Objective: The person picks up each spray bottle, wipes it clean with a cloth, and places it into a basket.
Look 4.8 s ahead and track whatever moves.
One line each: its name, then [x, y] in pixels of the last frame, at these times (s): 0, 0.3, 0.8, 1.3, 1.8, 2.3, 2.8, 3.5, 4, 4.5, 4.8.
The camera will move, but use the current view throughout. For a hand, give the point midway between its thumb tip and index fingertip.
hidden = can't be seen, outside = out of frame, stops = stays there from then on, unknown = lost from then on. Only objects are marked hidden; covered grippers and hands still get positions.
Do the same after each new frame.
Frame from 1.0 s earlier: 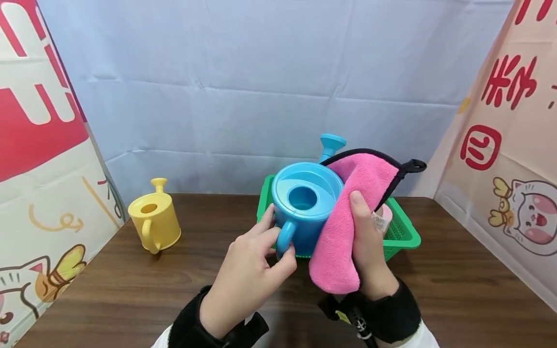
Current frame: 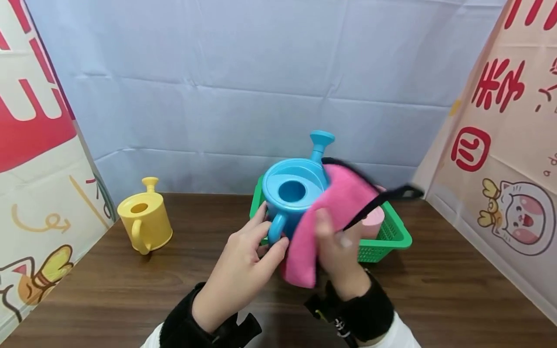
blue watering can: [294, 195] [285, 189] [282, 179] [284, 186] [264, 193] [274, 204] [275, 202] [278, 197] [278, 201] [284, 215] [273, 202]
pink cloth with black trim: [310, 219] [311, 220] [323, 209] [324, 214] [299, 226] [314, 222] [317, 216] [324, 215] [325, 215] [335, 202] [328, 220]
left hand: [288, 244] [284, 239] [278, 218] [283, 229] [270, 236] [275, 245] [274, 243] [273, 239] [259, 222] [255, 229] [250, 219]

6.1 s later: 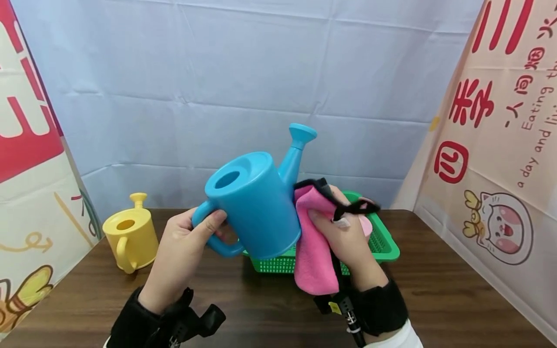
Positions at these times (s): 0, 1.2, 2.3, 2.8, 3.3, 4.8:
blue watering can: [256, 205] [263, 210] [275, 220] [277, 212] [278, 210] [282, 228]
pink cloth with black trim: [317, 234] [316, 238] [324, 232] [320, 236] [317, 236] [354, 205]
left hand: [230, 223] [250, 218] [267, 236] [261, 251] [257, 255] [263, 267]
right hand: [314, 203] [313, 215] [330, 201] [321, 207] [318, 204] [354, 187]

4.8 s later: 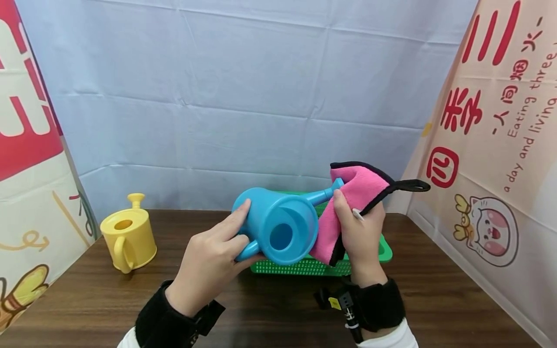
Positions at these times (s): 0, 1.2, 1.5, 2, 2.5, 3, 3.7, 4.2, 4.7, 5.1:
blue watering can: [278, 224] [273, 224] [277, 229] [276, 231] [278, 232] [258, 201] [255, 182] [260, 179] [271, 188] [255, 182]
pink cloth with black trim: [348, 204] [324, 218] [322, 226] [321, 230] [320, 228] [320, 225] [304, 221] [306, 230] [313, 223] [301, 228]
left hand: [259, 262] [258, 256] [264, 260] [262, 261] [265, 262] [250, 240] [232, 211] [248, 218] [258, 224] [254, 227]
right hand: [348, 186] [326, 199] [319, 202] [315, 209] [319, 203] [322, 206] [316, 196] [342, 197] [334, 192] [305, 212]

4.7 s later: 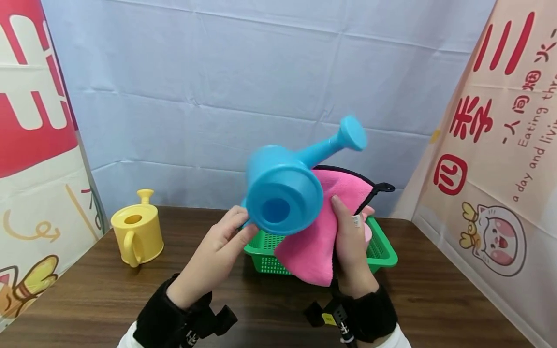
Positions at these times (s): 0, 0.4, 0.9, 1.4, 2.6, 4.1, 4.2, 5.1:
blue watering can: [282, 189] [265, 182] [266, 185] [267, 186] [278, 212] [292, 220] [283, 211] [282, 222]
pink cloth with black trim: [322, 224] [311, 229] [311, 229] [311, 230] [301, 232] [331, 226] [320, 230] [305, 220]
left hand: [268, 224] [263, 227] [263, 229] [265, 230] [277, 248] [283, 251] [277, 245] [283, 251]
right hand: [343, 195] [314, 213] [309, 214] [310, 213] [299, 208] [330, 200] [318, 204] [301, 206]

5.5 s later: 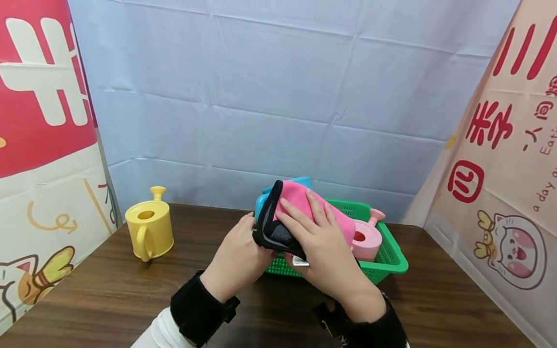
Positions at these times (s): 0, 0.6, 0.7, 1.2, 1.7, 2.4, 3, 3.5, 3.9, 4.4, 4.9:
blue watering can: [277, 194] [279, 185] [281, 186] [275, 206] [271, 188] [305, 228] [285, 202] [280, 190] [279, 193] [293, 200] [269, 188]
pink cloth with black trim: [296, 215] [292, 220] [294, 218] [296, 215] [292, 219] [341, 231] [329, 226] [309, 221] [314, 219] [339, 213] [304, 226]
left hand: [289, 235] [280, 231] [288, 233] [296, 246] [275, 232] [295, 261] [283, 236] [268, 219] [258, 220] [266, 224] [253, 216]
right hand: [288, 235] [287, 240] [291, 237] [298, 231] [292, 239] [335, 210] [325, 210] [314, 203] [323, 201] [355, 199] [309, 206]

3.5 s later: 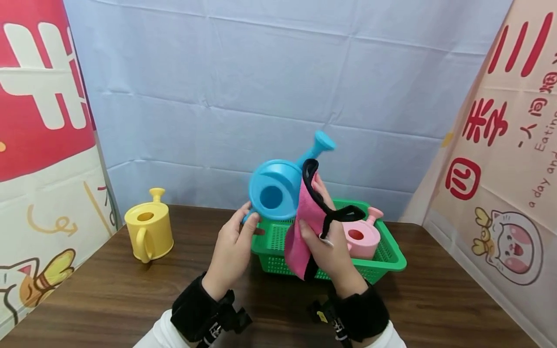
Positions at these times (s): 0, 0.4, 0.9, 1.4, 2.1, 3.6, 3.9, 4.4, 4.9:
blue watering can: [277, 189] [276, 193] [290, 200] [266, 188] [287, 197] [272, 198] [285, 204] [291, 201] [310, 225]
pink cloth with black trim: [306, 220] [312, 218] [336, 212] [301, 225] [332, 215] [299, 221] [318, 224] [329, 221] [346, 220]
left hand: [266, 218] [256, 220] [263, 223] [251, 216] [263, 224] [264, 224] [272, 230] [291, 227] [307, 242]
right hand: [311, 203] [319, 200] [351, 198] [306, 205] [345, 199] [308, 203] [322, 197] [335, 208] [353, 203]

